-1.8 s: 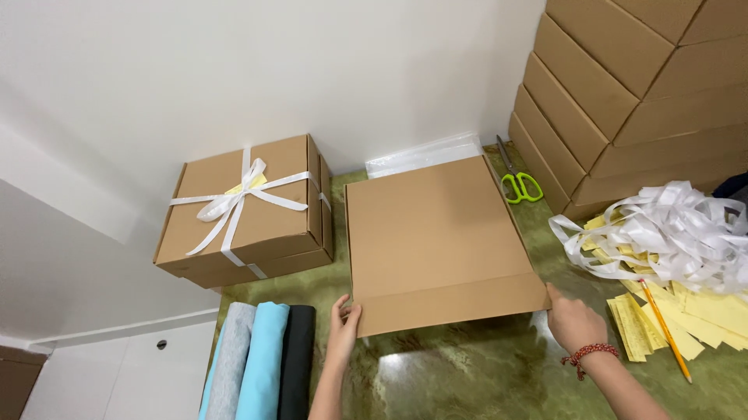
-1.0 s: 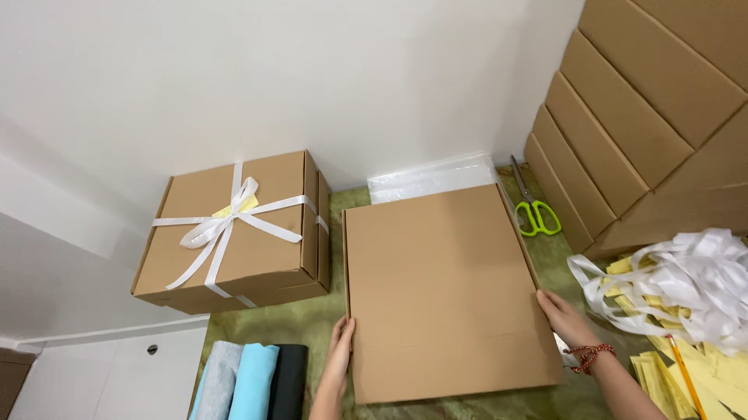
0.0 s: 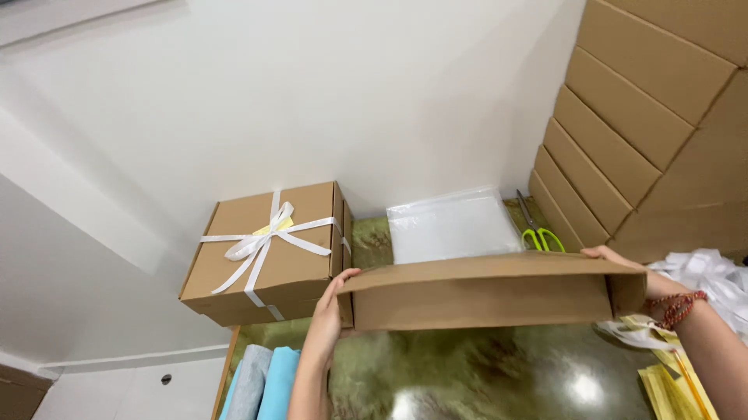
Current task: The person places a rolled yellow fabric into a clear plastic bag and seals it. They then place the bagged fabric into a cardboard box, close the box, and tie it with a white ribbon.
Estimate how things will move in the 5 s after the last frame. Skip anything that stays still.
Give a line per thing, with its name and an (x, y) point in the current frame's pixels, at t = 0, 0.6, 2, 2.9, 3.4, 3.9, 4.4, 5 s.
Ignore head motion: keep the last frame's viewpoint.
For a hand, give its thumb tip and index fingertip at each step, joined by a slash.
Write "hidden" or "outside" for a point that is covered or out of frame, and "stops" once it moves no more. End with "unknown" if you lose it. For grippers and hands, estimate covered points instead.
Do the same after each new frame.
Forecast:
brown cardboard box: (482, 297) (482, 307) (480, 284) (482, 348) (479, 350) (483, 343) stops
left hand: (338, 275)/(362, 274) (328, 285)/(359, 269) (372, 286)/(369, 271) (403, 410)/(379, 395) (436, 409)/(429, 380) (614, 358)/(608, 342) (646, 348)/(628, 331) (598, 319)/(596, 298)
right hand: (595, 283)/(579, 258) (623, 241)/(583, 239) (592, 261)/(595, 226) (590, 402)/(606, 391) (599, 412)/(597, 400) (714, 411)/(692, 399) outside/(740, 338) (738, 362)/(710, 351)

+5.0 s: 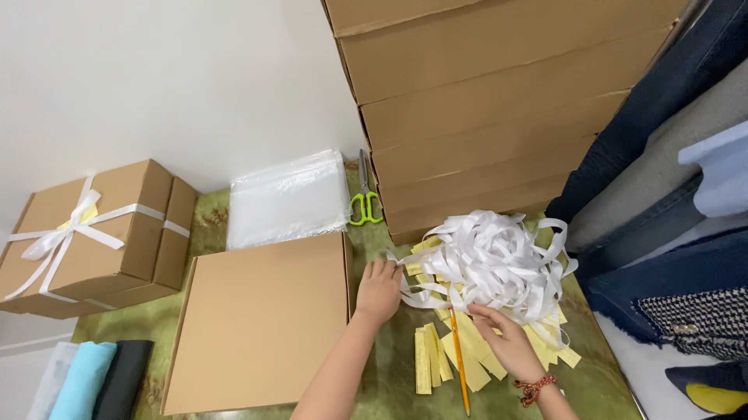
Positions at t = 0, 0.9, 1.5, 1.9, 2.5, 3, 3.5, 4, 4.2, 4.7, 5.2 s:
white ribbon: (404, 271) (180, 353) outside outside outside outside (314, 416) (243, 396) outside outside outside
white ribbon: hidden (346, 382) outside outside (311, 402) (366, 343) (378, 312) (339, 348) (328, 361) (344, 326) (352, 335)
pile of white ribbons: (497, 262) (497, 262) (497, 262) (497, 262) (497, 262) (497, 262) (482, 265) (473, 307) stops
left hand: (395, 284)/(400, 262) (50, 361)/(32, 342) outside outside outside (317, 379)/(320, 407) (355, 357)/(344, 358) (203, 390)/(228, 386) outside outside/(263, 415) (300, 362)/(318, 362)
right hand: (477, 320)/(467, 309) (467, 309)/(466, 294) (382, 359)/(393, 330) (358, 367)/(362, 346) outside (422, 345)/(417, 343) (473, 246)/(478, 221) (404, 327)/(395, 289) (381, 323)/(384, 294) (365, 273)/(365, 275) (336, 356)/(328, 364)

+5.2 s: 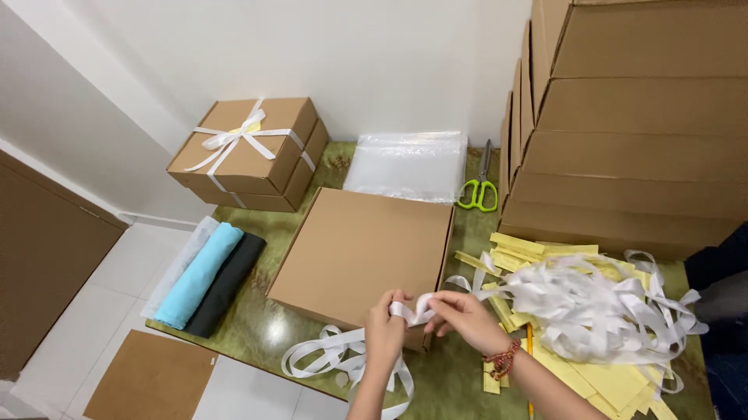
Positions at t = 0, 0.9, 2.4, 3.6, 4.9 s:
white ribbon: (374, 338) (190, 371) outside outside outside
white ribbon: (450, 292) (403, 326) outside outside outside
left hand: (400, 294)/(413, 301) (69, 389)/(69, 376) outside outside outside
right hand: (430, 303)/(419, 308) (538, 278)/(557, 256) outside (156, 382)/(154, 381) outside

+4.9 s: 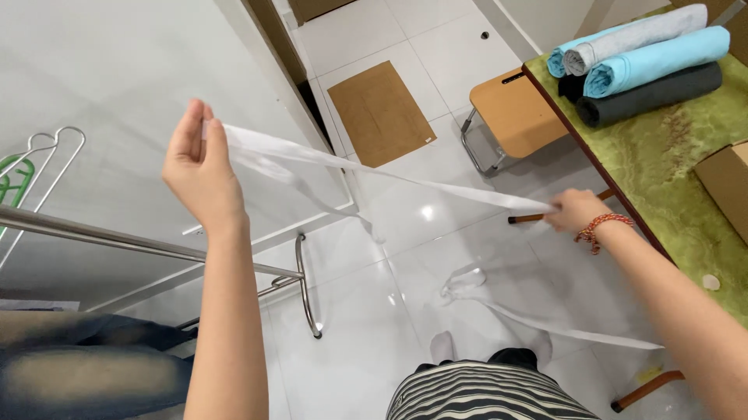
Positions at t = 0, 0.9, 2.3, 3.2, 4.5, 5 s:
white ribbon: (316, 161) (451, 169) outside outside outside outside
white ribbon: (549, 329) (741, 311) outside outside hidden outside
left hand: (213, 124)/(194, 105) (438, 105)/(464, 110) outside outside outside outside
right hand: (549, 217)/(550, 220) (562, 206)/(580, 171) (731, 306)/(714, 286) outside unknown

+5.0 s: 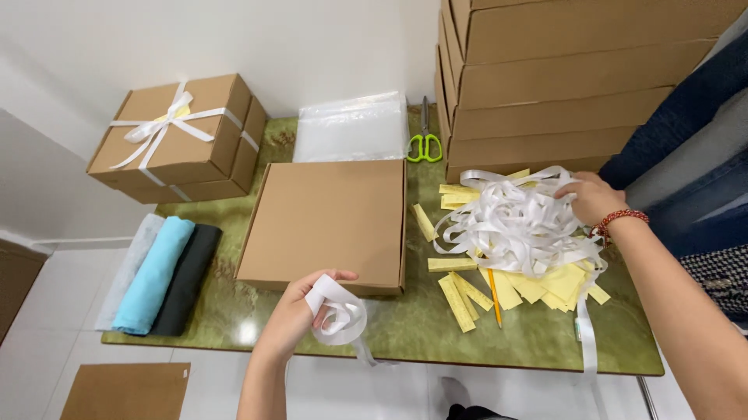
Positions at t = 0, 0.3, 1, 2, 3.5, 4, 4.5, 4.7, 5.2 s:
white ribbon: (335, 310) (315, 335) outside outside outside outside outside (221, 401) (296, 274)
white ribbon: (579, 222) (548, 203) hidden hidden hidden hidden hidden hidden hidden
left hand: (322, 309)/(353, 292) (311, 300)/(334, 292) outside outside outside outside outside outside (189, 302)/(178, 320)
right hand: (581, 200)/(551, 200) (445, 216)/(431, 209) (187, 410)/outside outside outside outside (246, 404)/(269, 411) (310, 339)/(326, 351) (393, 244)/(407, 256)

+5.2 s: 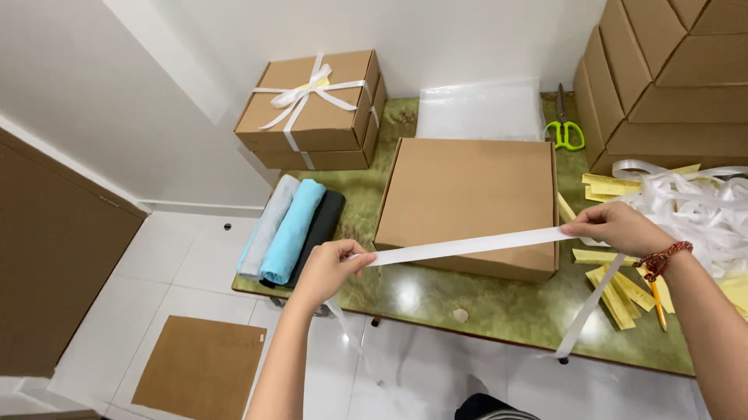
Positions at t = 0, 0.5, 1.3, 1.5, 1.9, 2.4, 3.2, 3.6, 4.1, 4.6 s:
brown cardboard box: (470, 201) (470, 201) (470, 201) (473, 202) (472, 204) (464, 214) (471, 178) stops
white ribbon: (467, 246) (451, 228) (470, 204) (473, 206) (474, 209) (465, 215) (356, 229) (361, 239) (395, 226) (452, 234)
left hand: (374, 257)/(363, 273) (364, 223)/(349, 230) (384, 189)/(380, 198) (384, 192)/(385, 202) (384, 198)/(389, 207) (374, 208)/(375, 216) (359, 190)/(353, 198) (353, 194)/(356, 202) (400, 227)/(403, 219) (448, 231)/(450, 229)
right hand: (562, 230)/(578, 244) (549, 226)/(558, 238) (570, 213)/(570, 223) (567, 214)/(564, 223) (563, 213)/(563, 221) (560, 227)/(551, 225) (575, 203)/(575, 201) (566, 200)/(567, 206) (522, 220)/(513, 222) (465, 222)/(463, 229)

